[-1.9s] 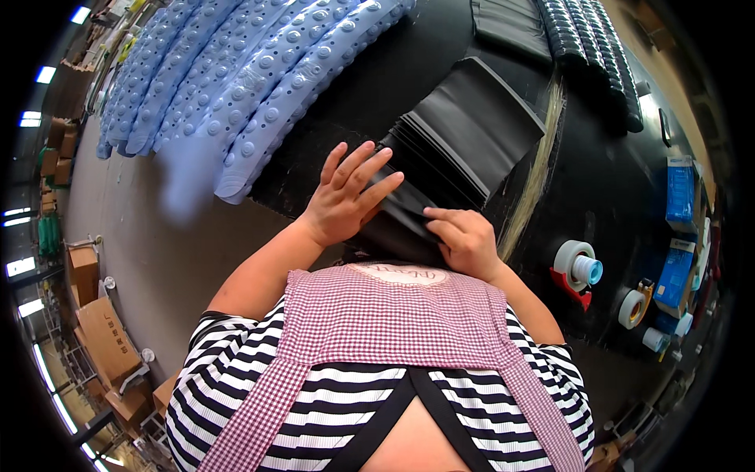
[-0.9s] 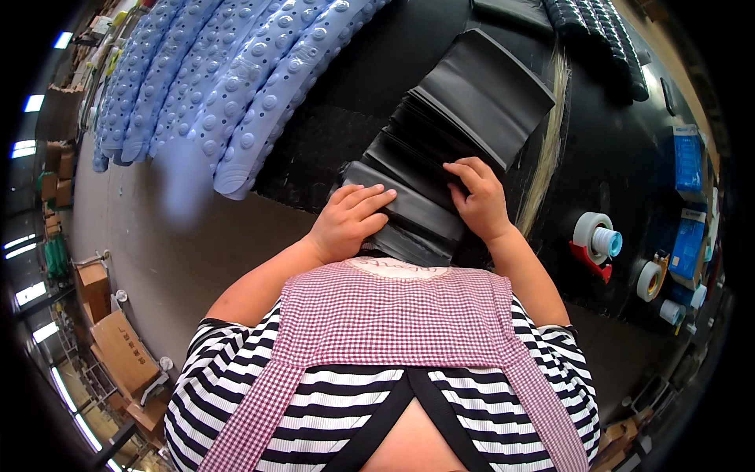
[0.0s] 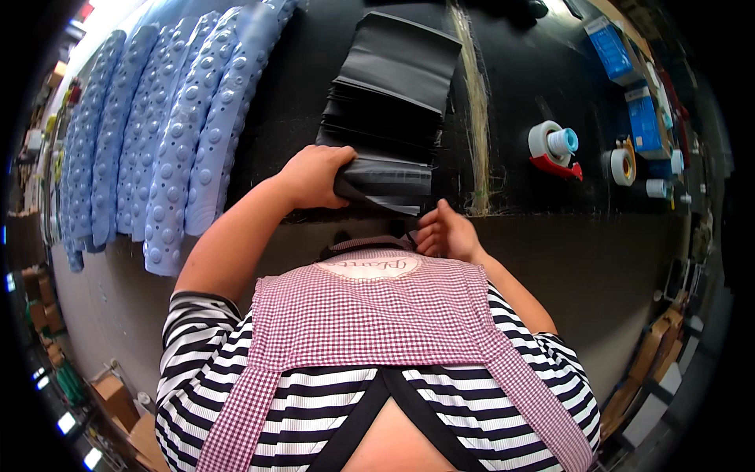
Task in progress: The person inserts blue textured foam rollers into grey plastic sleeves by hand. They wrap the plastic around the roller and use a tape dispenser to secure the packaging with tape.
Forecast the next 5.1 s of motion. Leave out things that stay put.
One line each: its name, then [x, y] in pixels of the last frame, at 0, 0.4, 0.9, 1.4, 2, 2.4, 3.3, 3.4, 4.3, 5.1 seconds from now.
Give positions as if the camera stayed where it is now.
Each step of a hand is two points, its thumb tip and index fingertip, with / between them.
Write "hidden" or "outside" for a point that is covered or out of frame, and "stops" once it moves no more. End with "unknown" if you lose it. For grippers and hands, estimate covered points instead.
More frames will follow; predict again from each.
large stack of grey plastic sleeves: [387, 118] [377, 147] [375, 148] [386, 148] [406, 136] [382, 102] [394, 65] [395, 46] [381, 80] [379, 55]
thin stack of grey plastic sleeves: outside outside outside outside outside outside outside outside [500, 81] [513, 81]
left hand: [342, 202]/[354, 165] [324, 242]/[342, 225] [314, 179]/[298, 158] [340, 210]/[317, 171] [368, 190]/[344, 167] [349, 154]/[325, 131] [363, 95]/[344, 81] [359, 69]/[342, 53] [360, 27]/[366, 17] [407, 135]/[411, 99]
right hand: [443, 198]/[421, 218] [429, 193]/[385, 218] [403, 206]/[395, 197] [410, 211]/[414, 198] [442, 187]/[448, 180] [447, 107]/[453, 114] outside outside [495, 181]/[494, 170] [534, 128]/[535, 113]

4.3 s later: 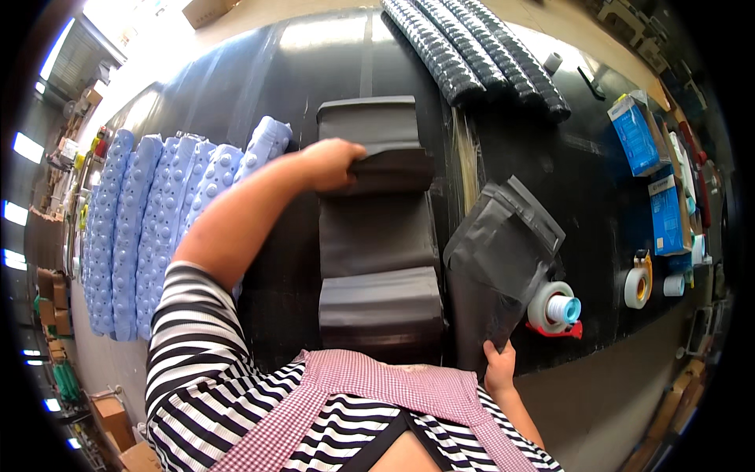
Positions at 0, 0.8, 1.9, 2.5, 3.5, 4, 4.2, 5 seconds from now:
large stack of grey plastic sleeves: [377, 230] [371, 214] [334, 242] stops
thin stack of grey plastic sleeves: [498, 254] [509, 266] [359, 105] [364, 119] [357, 89] [351, 222] [359, 246] [357, 235]
left hand: [349, 181]/[357, 163] [393, 312]/[400, 272] unknown
right hand: [485, 343]/[486, 330] [529, 304]/[535, 278] [386, 166]/[373, 157] [370, 81]/[368, 81] [397, 60]/[393, 47] [430, 306]/[403, 296] [426, 341]/[408, 334] [423, 351]/[410, 327]

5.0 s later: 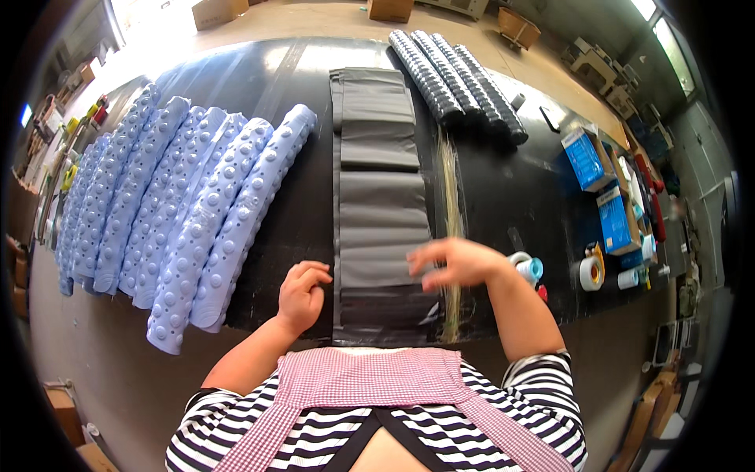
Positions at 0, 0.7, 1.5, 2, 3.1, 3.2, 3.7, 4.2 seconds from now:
thin stack of grey plastic sleeves: [380, 189] [375, 162] [383, 174] [380, 181] [388, 204] stops
blue textured roll: [248, 212] [248, 212] [248, 212] [253, 204] [314, 242] [317, 245] [323, 246] [316, 248]
left hand: [315, 288]/[327, 282] [399, 291]/[398, 262] [356, 289]/[355, 263] [242, 250]/[231, 210] [302, 271]/[304, 249] [303, 268]/[309, 253] [305, 268]/[309, 251] [299, 267]/[305, 256]
right hand: [427, 287]/[414, 270] [389, 107]/[396, 85] [428, 281]/[427, 269] [390, 321]/[389, 301] [308, 341]/[343, 301] [326, 329]/[344, 303] outside outside

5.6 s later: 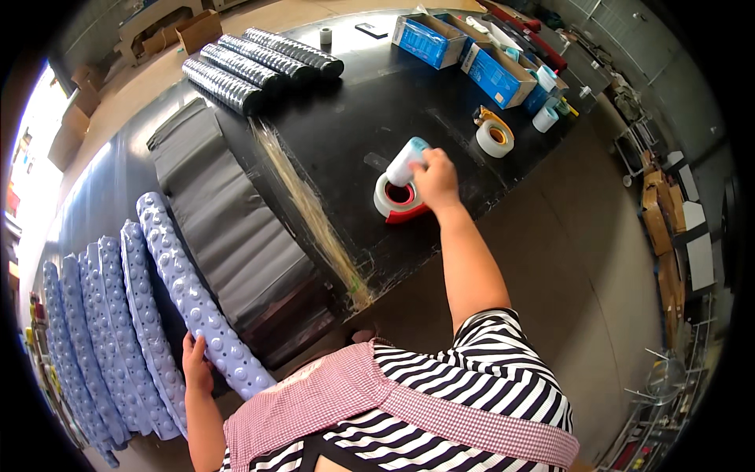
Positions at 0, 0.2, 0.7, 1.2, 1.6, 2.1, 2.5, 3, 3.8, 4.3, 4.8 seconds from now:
blue textured roll: [195, 301] [191, 297] [187, 305] [187, 304] [191, 305] [202, 299] [201, 299] [149, 364] [149, 364] [149, 364] [176, 303]
red tape dispenser with clear tape: [400, 201] [400, 201] [400, 201] [400, 201] [400, 201] [417, 207] [436, 216] [247, 381] [272, 385] [259, 393] [204, 350]
small film roll with blue core: [407, 162] [458, 127] [502, 126] [501, 126] [502, 127] stops
left hand: [201, 336]/[198, 324] [200, 338]/[199, 328] [195, 348]/[195, 338] [197, 350]/[196, 339] [197, 347]/[198, 335] [207, 333]/[201, 327] [212, 331]/[197, 321] [205, 358]/[231, 350] [237, 368]/[237, 348] [153, 249]/[151, 238] [151, 204]/[146, 191]
right hand: [414, 163]/[422, 156] [465, 127]/[475, 130] [504, 128]/[506, 125] [504, 126]/[507, 126] [498, 120]/[516, 116] [423, 212]/[427, 209] [442, 222]/[445, 211] [281, 394]/[242, 385] [295, 392]/[262, 389] [284, 412]/[253, 379] [204, 369]/[206, 329]

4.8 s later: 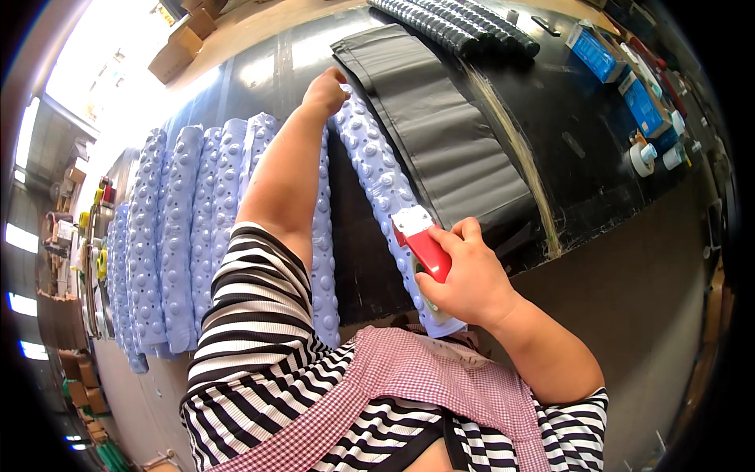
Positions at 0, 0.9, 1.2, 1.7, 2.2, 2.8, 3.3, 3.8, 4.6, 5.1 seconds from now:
blue textured roll: [389, 195] [393, 196] [398, 212] [402, 226] [399, 211] [406, 223] [404, 227] [390, 199] [399, 194] [524, 156]
red tape dispenser with clear tape: [427, 254] [428, 252] [460, 296] [467, 304] [474, 242] [482, 235] [492, 252] [589, 213] [599, 175] [598, 173]
left hand: [345, 96]/[339, 82] [388, 133]/[380, 111] [402, 152]/[388, 122] [403, 153]/[388, 119] [432, 241]/[443, 218] [444, 245]/[454, 214] [446, 254]/[457, 238] [455, 273]/[460, 238] [423, 221]/[361, 202] [503, 182]/[460, 130]
right hand: [424, 276]/[437, 230] [425, 264]/[436, 236] [460, 313]/[465, 269] [466, 312]/[470, 285] [438, 231]/[443, 233] [442, 213]/[445, 224] [463, 228]/[469, 236] [616, 214]/[598, 201] [610, 175]/[606, 177] [538, 190]/[490, 154]

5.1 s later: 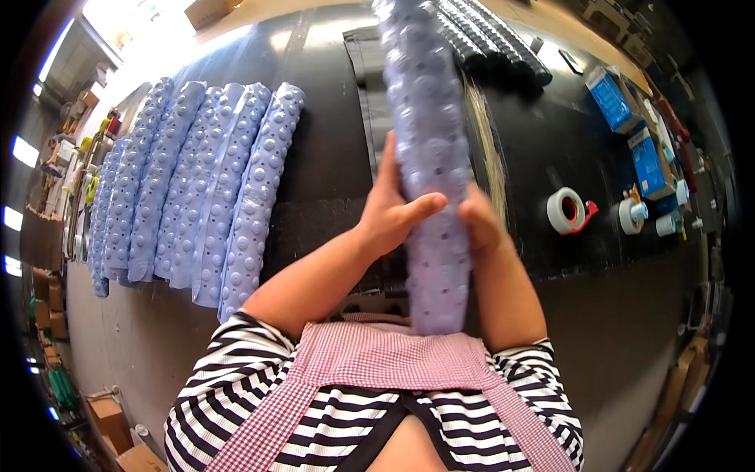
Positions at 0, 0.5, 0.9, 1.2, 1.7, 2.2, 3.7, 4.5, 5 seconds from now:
single grey plastic sleeve: [377, 100] [408, 140] [412, 125] [419, 120] [393, 53] [397, 90] [398, 175] [397, 158] [397, 143]
blue textured roll: [433, 165] [492, 272] [450, 289] [455, 273] [394, 189] [404, 208] hidden hidden hidden
left hand: [430, 191]/[407, 134] [420, 221]/[421, 218] [419, 192]/[421, 190] [418, 186]/[425, 183] [363, 68]/[369, 65] [384, 134]/[387, 132] [360, 246]/[356, 234] [302, 340]/[306, 335] [356, 226]/[362, 220]
right hand: [466, 207]/[438, 164] [490, 377]/[496, 321] [450, 395]/[479, 353] [452, 384]/[483, 337] [399, 250]/[430, 194] [429, 146]/[427, 149] [437, 269]/[432, 273] [465, 251]/[464, 243] [438, 228]/[433, 224]

